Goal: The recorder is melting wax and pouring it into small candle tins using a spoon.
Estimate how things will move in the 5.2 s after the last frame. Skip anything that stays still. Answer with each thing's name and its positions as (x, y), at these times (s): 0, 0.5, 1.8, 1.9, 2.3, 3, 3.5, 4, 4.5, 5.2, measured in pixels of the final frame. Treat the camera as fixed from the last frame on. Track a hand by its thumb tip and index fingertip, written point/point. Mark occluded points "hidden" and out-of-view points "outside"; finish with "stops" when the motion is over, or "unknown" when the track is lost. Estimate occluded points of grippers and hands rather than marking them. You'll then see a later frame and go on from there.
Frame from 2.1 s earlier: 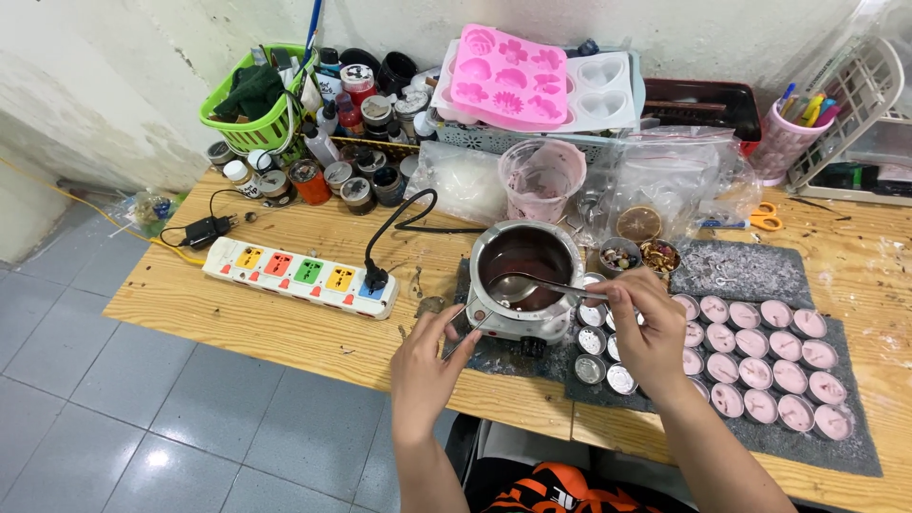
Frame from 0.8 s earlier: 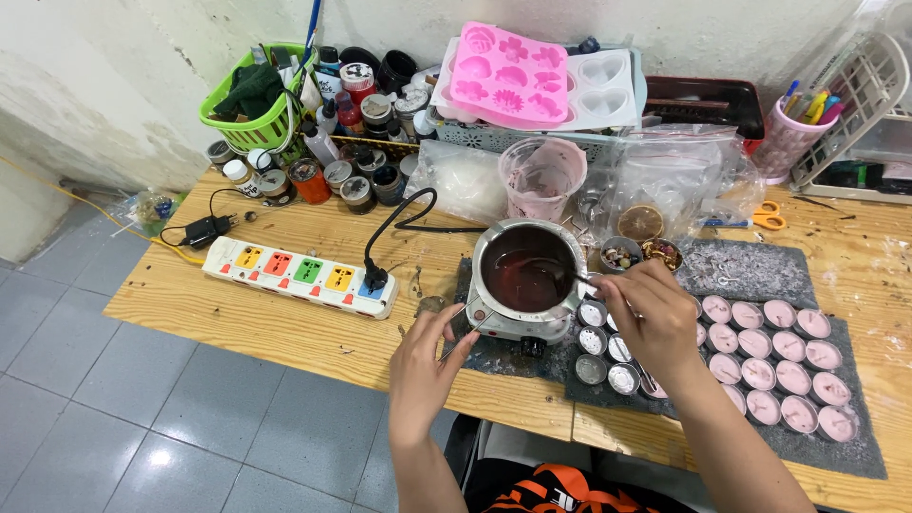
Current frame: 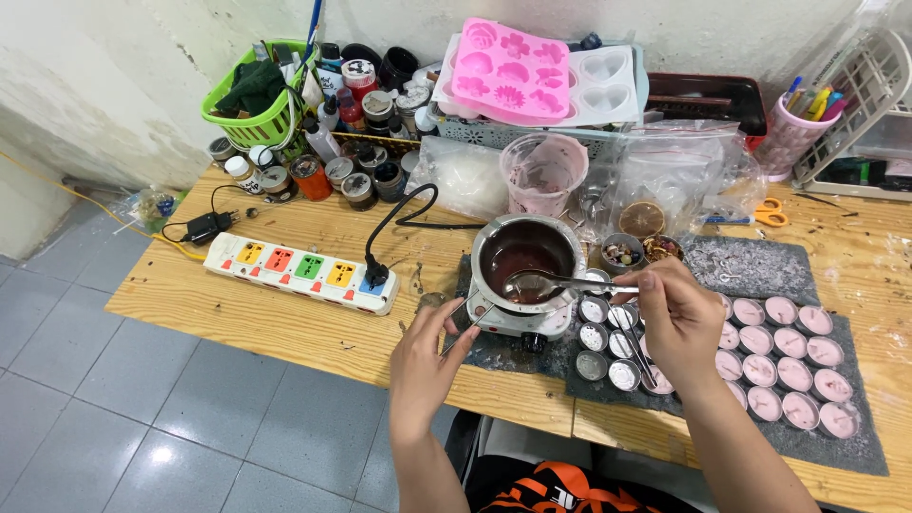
metal spoon: (573, 284) (573, 289) (583, 296) (583, 287) (580, 278) (602, 272) (696, 261) (725, 279) (723, 262) (574, 272)
right hand: (644, 273)/(622, 276) (635, 293)/(619, 293) (651, 303)/(633, 302) (658, 284)/(635, 288) (652, 247)/(630, 254) (686, 256)/(662, 259) (769, 289)/(759, 276) (732, 297)/(729, 286) (744, 300)/(739, 290) (610, 262)/(603, 243)

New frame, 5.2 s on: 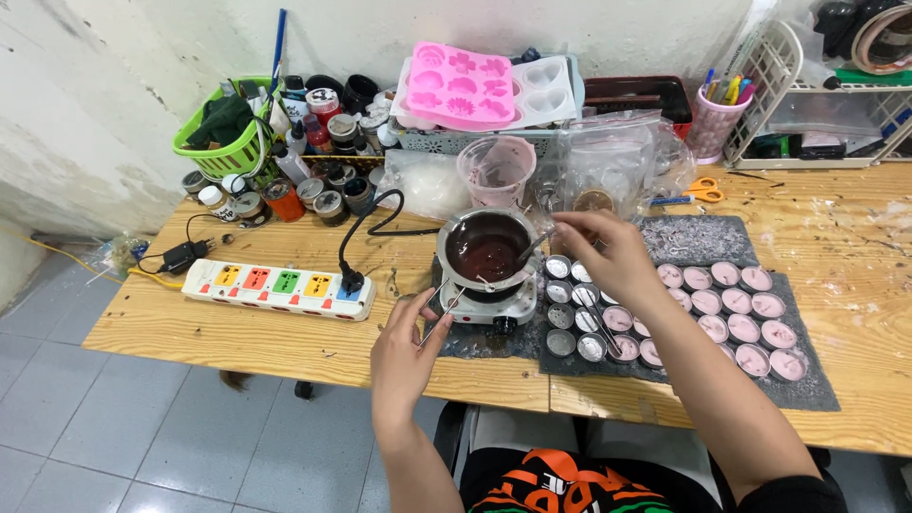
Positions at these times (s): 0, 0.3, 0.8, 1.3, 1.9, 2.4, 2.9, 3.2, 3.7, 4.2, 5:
metal tweezers: (600, 322) (600, 322) (595, 273) (532, 285) (734, 255) (718, 251) (728, 261) (673, 292) (669, 296) (643, 258) (571, 285)
pink tealight candle tin: (617, 318) (617, 318) (617, 318) (617, 318) (617, 318) (617, 318) (617, 318) (617, 318) (617, 318) (554, 259) (481, 259)
short candle wick: (486, 282) (486, 282) (486, 282) (488, 281) (692, 230) hidden hidden hidden hidden hidden hidden
right hand: (561, 234)/(555, 219) (595, 311)/(618, 307) (598, 300)/(605, 291) (554, 295)/(554, 286) (750, 263)/(752, 262) (732, 254)/(734, 259) (724, 273)/(724, 263) (666, 293)/(669, 285) (661, 297)/(658, 287) (634, 255)/(632, 242) (582, 300)/(571, 288)

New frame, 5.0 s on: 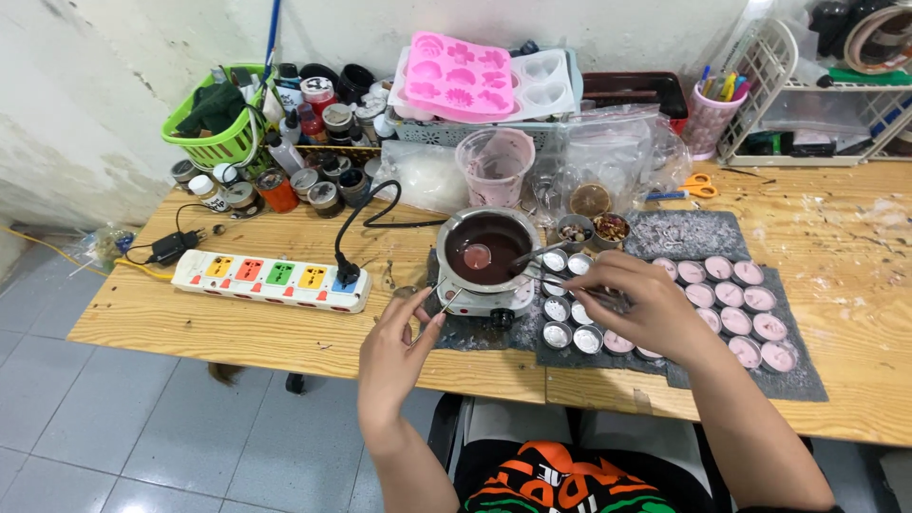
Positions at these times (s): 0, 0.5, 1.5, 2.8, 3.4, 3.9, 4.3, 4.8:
metal spoon: (539, 252) (539, 252) (518, 224) (500, 236) (494, 236) (504, 236) stops
metal tweezers: (570, 285) (601, 306) (588, 318) stops
left hand: (444, 320)/(430, 293) (434, 303)/(399, 271) (384, 261)/(399, 264) (381, 271)/(403, 268) (381, 278)/(402, 273) (379, 281)/(398, 276) (376, 277)/(399, 274) (391, 270)/(391, 265)
right hand: (580, 300)/(569, 288) (598, 311)/(610, 309) (530, 225)/(523, 216) (508, 243)/(501, 236) (500, 240)/(495, 234) (513, 231)/(512, 226) stops

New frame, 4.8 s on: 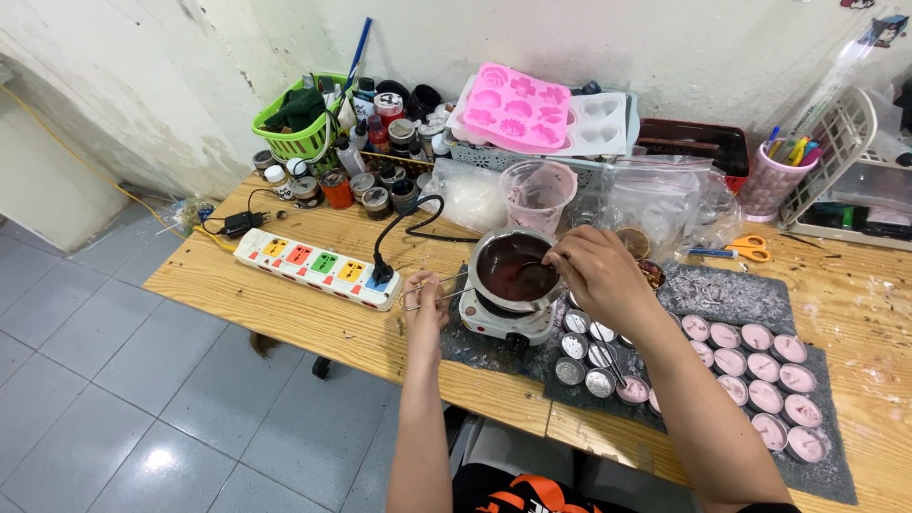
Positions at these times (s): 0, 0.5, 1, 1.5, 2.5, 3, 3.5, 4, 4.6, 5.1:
left hand: (432, 278)/(432, 274) (471, 292)/(444, 266) (475, 288)/(450, 276) (473, 294)/(448, 289) (474, 305)/(455, 288) (480, 306)/(457, 289) (479, 306)/(457, 295) (480, 305)/(457, 298) (476, 316)/(453, 308) (478, 316)/(456, 308)

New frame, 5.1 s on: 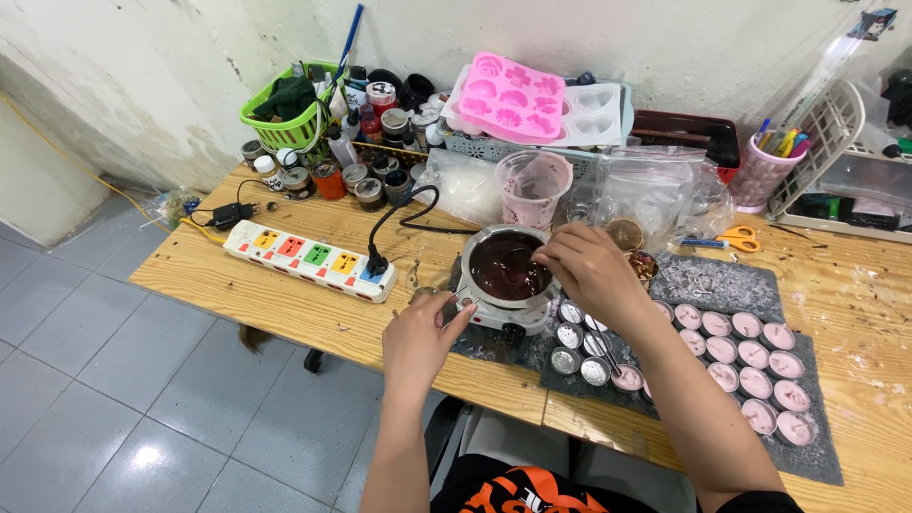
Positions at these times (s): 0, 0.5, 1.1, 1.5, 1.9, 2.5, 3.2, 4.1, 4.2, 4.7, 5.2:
metal spoon: (533, 256) (526, 259) (545, 248) (551, 258) (554, 254) (549, 254) (532, 260) (549, 255) (548, 254) (537, 252) (543, 248)
right hand: (540, 262)/(542, 255) (540, 267)/(534, 261) (556, 252)/(552, 246) (563, 236)/(558, 245) (582, 223)/(569, 236) (558, 245)/(557, 247) (537, 271)/(537, 259) (565, 233)/(561, 239) (569, 229)/(562, 239) (543, 249)/(544, 247) (549, 247)/(556, 244)

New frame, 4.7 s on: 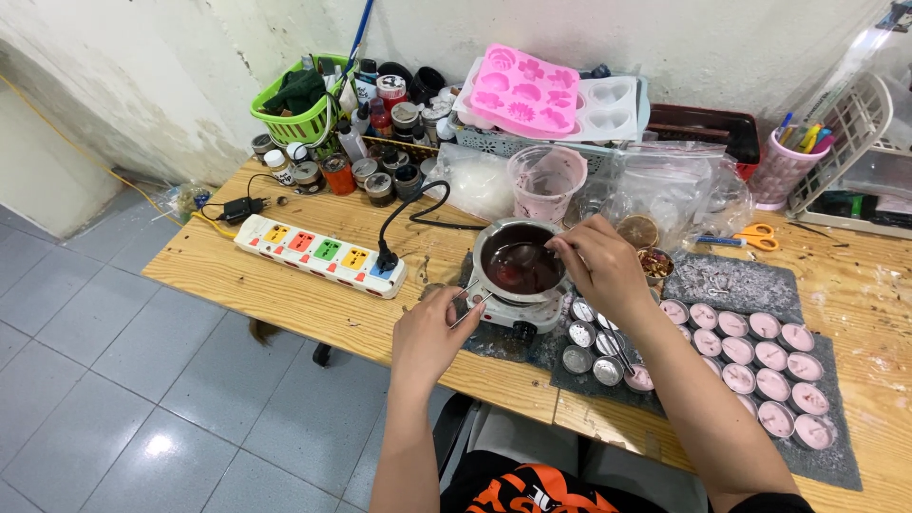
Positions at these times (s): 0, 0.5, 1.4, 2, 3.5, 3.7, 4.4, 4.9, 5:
metal spoon: (549, 249) (555, 246) (566, 274) stops
metal tweezers: (618, 348) (618, 348) (618, 348) (611, 324) (536, 240) (549, 232) (570, 234) (566, 243) (574, 246)
pink tealight candle tin: (507, 274) (510, 271) (516, 267) (516, 267) (512, 262) (519, 248) (535, 257) stops
right hand: (555, 246)/(556, 244) (562, 245)/(568, 241) (566, 278)/(570, 277) (606, 336)/(630, 334) (543, 253)/(545, 244) (557, 243)/(556, 235) (576, 243)/(578, 233) (570, 249)/(576, 244) (582, 252)/(586, 246)

